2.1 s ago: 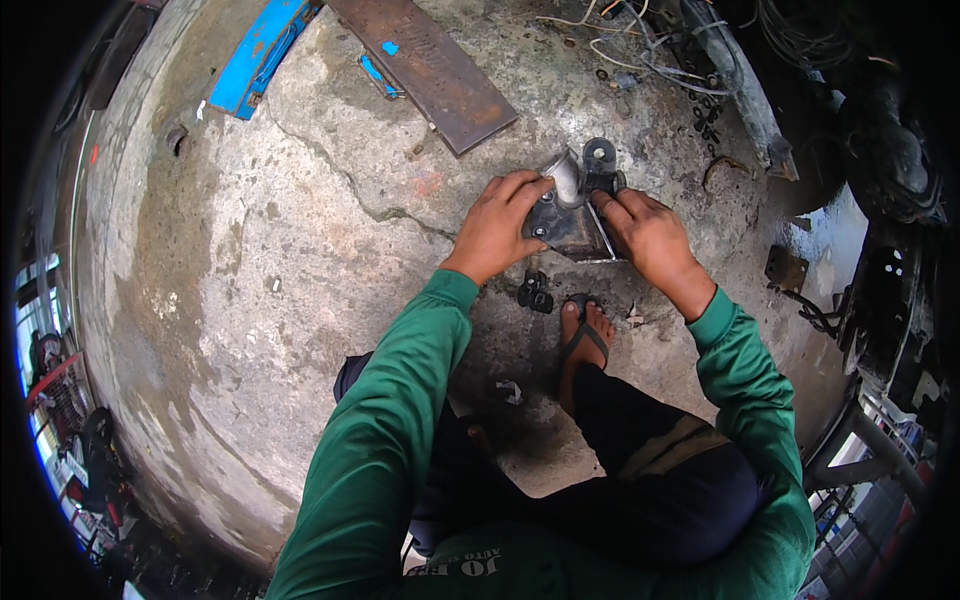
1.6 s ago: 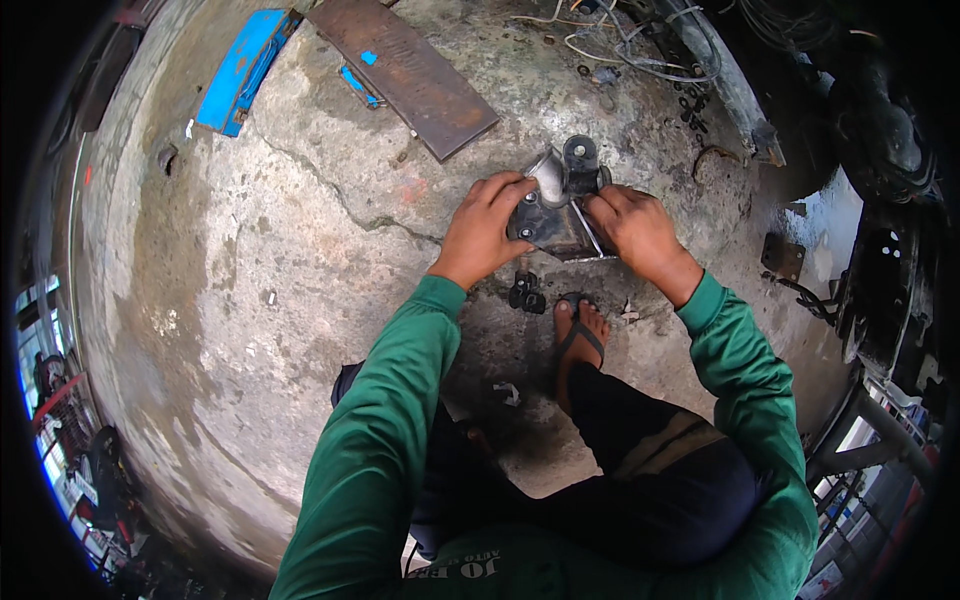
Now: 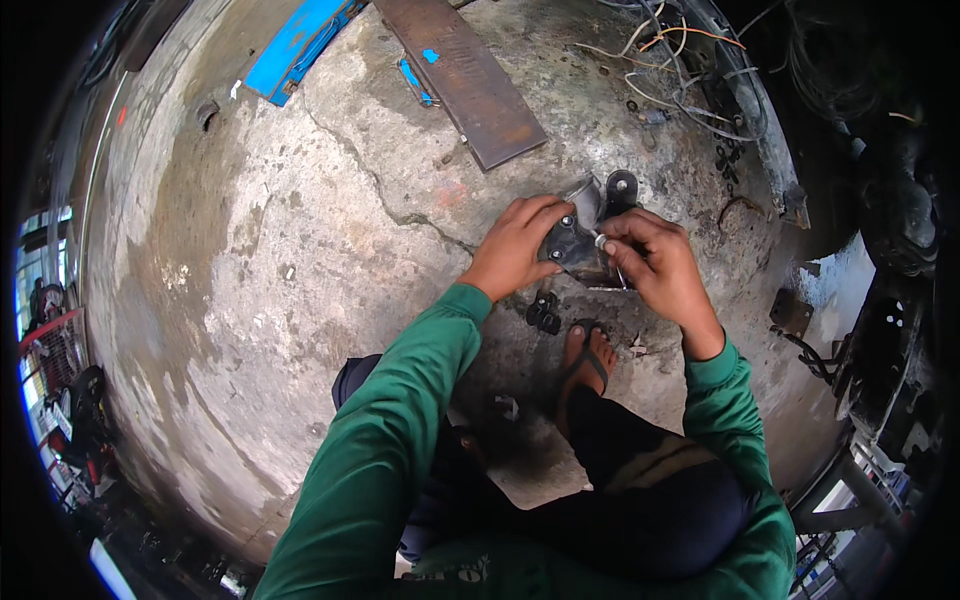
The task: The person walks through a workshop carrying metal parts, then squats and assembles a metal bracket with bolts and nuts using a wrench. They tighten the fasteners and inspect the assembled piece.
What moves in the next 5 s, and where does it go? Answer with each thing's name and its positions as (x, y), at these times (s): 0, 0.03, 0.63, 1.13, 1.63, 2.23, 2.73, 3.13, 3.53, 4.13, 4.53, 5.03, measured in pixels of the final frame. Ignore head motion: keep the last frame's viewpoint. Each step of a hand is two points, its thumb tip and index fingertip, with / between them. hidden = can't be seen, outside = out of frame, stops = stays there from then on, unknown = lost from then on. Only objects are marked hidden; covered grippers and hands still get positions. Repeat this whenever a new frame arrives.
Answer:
metal bracket and housing assembly: (590, 232) (588, 233) (578, 217) (578, 207) (597, 206) (609, 198) (613, 231) (606, 217) (606, 217) (606, 217) (571, 238) (588, 219)
silver hex bolt: (600, 240) (595, 240) hidden hidden hidden hidden (559, 228) (564, 226) (571, 219) (573, 212) stops
silver hex bolt: hidden hidden hidden hidden hidden hidden hidden hidden hidden hidden (705, 236) (701, 305)
left hand: (553, 269)/(568, 205) (555, 268)/(571, 205) (556, 266)/(569, 203) (555, 263)/(566, 203) (556, 260)/(560, 202) (555, 261)/(556, 202) (557, 268)/(564, 212) (547, 240)/(557, 219) (555, 241)/(555, 219) (542, 244)/(549, 227) (538, 310)/(515, 286) (557, 291)/(538, 278)
right hand: (619, 239)/(612, 223) (609, 239)/(602, 223) (576, 236)/(572, 218) (566, 230)/(579, 218) (566, 237)/(572, 221) (562, 238)/(568, 219) (713, 174)/(720, 173) (732, 142)/(738, 147) (724, 137)/(733, 141) (721, 144)/(730, 147) (718, 241)/(721, 233) (706, 316)/(708, 300)

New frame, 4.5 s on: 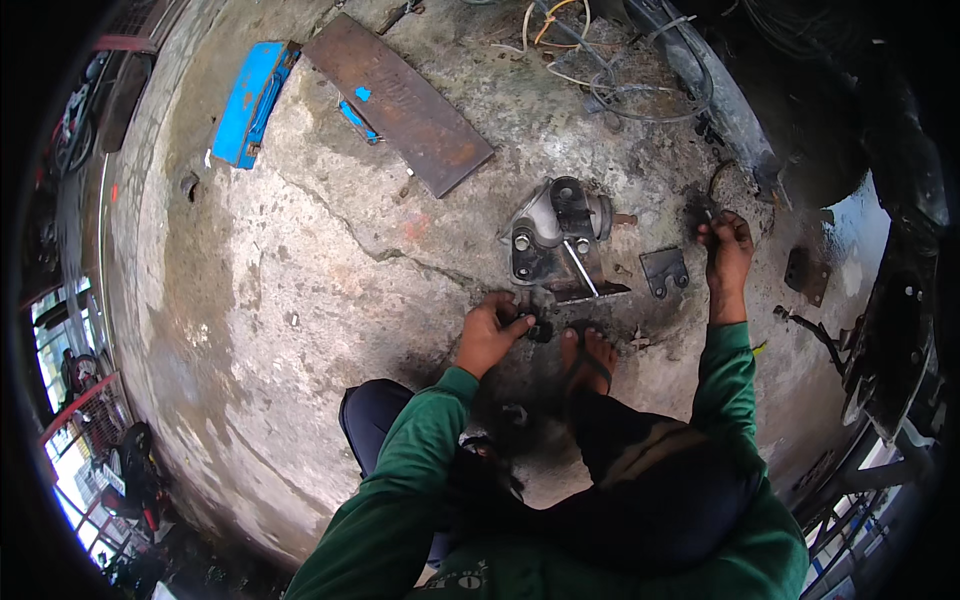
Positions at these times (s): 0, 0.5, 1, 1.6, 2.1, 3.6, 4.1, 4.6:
metal bracket and housing assembly: (558, 247) (571, 226) (566, 206) (551, 233) (568, 247) (557, 242) (559, 247) (560, 257)
silver hex bolt: (710, 219) (701, 305) (730, 338) (564, 179) (532, 191) hidden hidden hidden
left hand: (536, 322)/(512, 300) (553, 302)/(535, 290) (544, 276)/(536, 268) (526, 289)/(509, 268) (545, 300)/(519, 254) (550, 305)/(525, 260) (552, 304)/(513, 263) (536, 305)/(514, 266)
right hand: (723, 223)/(726, 213) (707, 316)/(708, 299) (735, 362)/(736, 336) (562, 187)/(563, 162) (544, 189)/(538, 171) (527, 203)/(548, 188) (524, 207)/(548, 193) (516, 211)/(534, 201)

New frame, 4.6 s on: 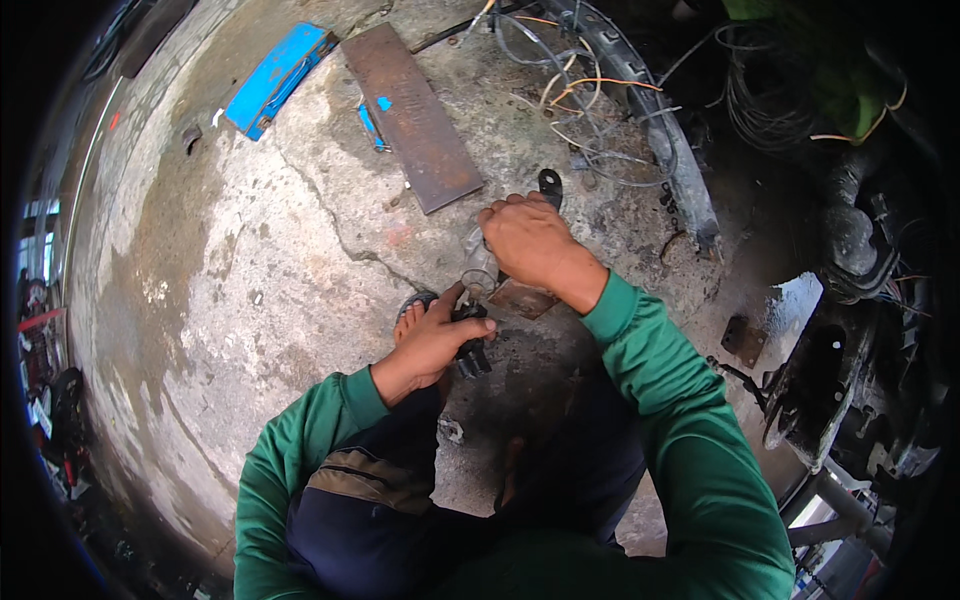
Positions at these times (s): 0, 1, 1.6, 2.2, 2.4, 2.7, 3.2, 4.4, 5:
metal bracket and housing assembly: (513, 282) (516, 278) (515, 278) (504, 286) (505, 287) (509, 295) (506, 301) (518, 264) (508, 276)
left hand: (486, 321)/(468, 288) (488, 320)/(472, 291) (483, 324)/(467, 294) (477, 329)/(460, 295) (479, 330)/(462, 299) (479, 331)/(465, 305) (478, 335)/(464, 310) (476, 342)/(453, 310) (464, 349)/(447, 309)
right hand: (482, 238)/(497, 232) (503, 242)/(500, 240) (486, 246)/(501, 245) (496, 251)/(494, 248) (494, 256)/(492, 251) (487, 259)/(486, 254) (491, 264)/(488, 260) (549, 246)/(547, 236) (538, 263)/(536, 247)

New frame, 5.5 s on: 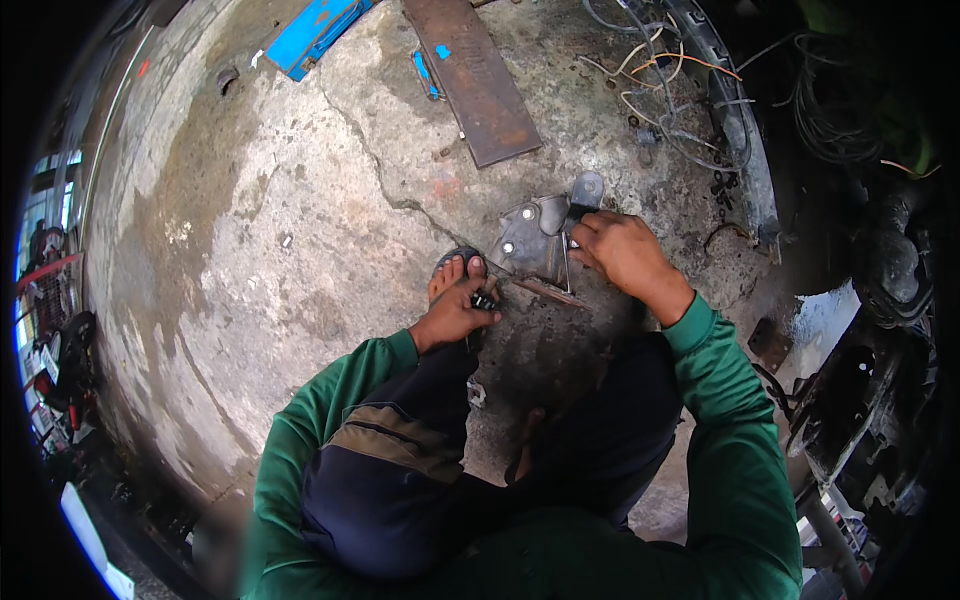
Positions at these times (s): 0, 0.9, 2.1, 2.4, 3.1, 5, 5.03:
metal bracket and housing assembly: (542, 243) (580, 220) (569, 227) (562, 230) (540, 238) (535, 251) (536, 249)
silver hex bolt: (573, 243) (614, 196) (601, 208) (595, 216) (568, 248) (553, 262) (553, 259)
left hand: (499, 318)/(494, 296) (531, 308)/(515, 241) (512, 302)/(495, 248) (504, 303)/(490, 257) (471, 312)/(469, 261) (512, 239)/(515, 218) (514, 240)/(518, 218)
right hand: (584, 250)/(583, 240) (612, 203)/(609, 188) (601, 219)/(607, 207) (600, 225)/(599, 205) (570, 260)/(574, 245) (555, 274)/(563, 261) (555, 271)/(562, 259)

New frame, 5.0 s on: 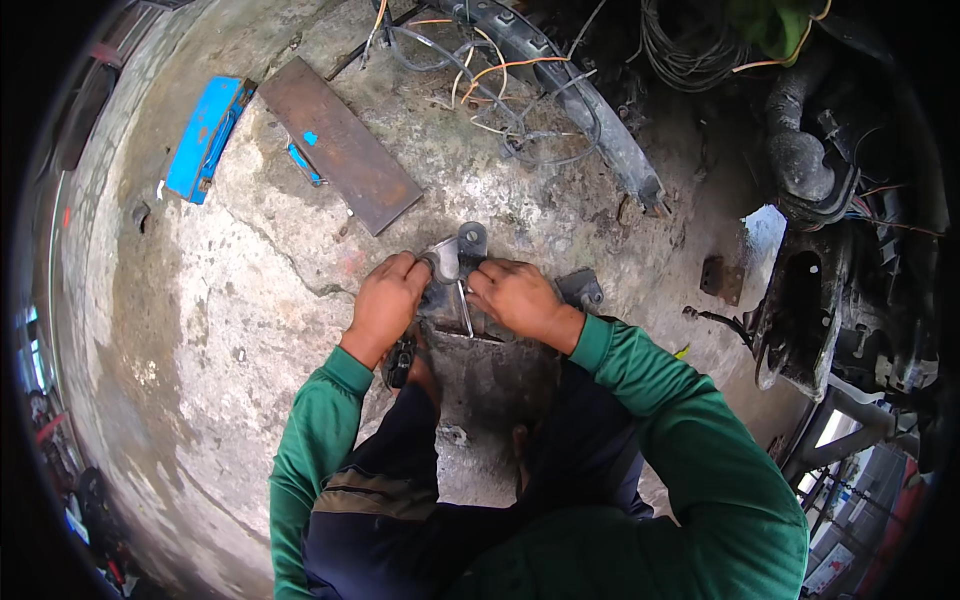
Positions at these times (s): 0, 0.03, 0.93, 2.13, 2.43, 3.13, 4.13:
silver hex bolt: (470, 291) (470, 288) hidden hidden hidden hidden (488, 285)
silver wrench: hidden hidden hidden hidden hidden (552, 241) (511, 292)
left hand: (425, 285)/(421, 265) (427, 286)/(423, 264) (439, 283)/(431, 270) (435, 294)/(429, 278) (432, 291)/(426, 280) (429, 276)/(437, 265) (447, 329)/(410, 272)
right hand: (476, 301)/(478, 287) (475, 299)/(478, 285) (479, 302)/(484, 288) (599, 99)/(611, 90) (627, 137)/(614, 134) (569, 255)/(575, 251) (528, 299)/(541, 299)

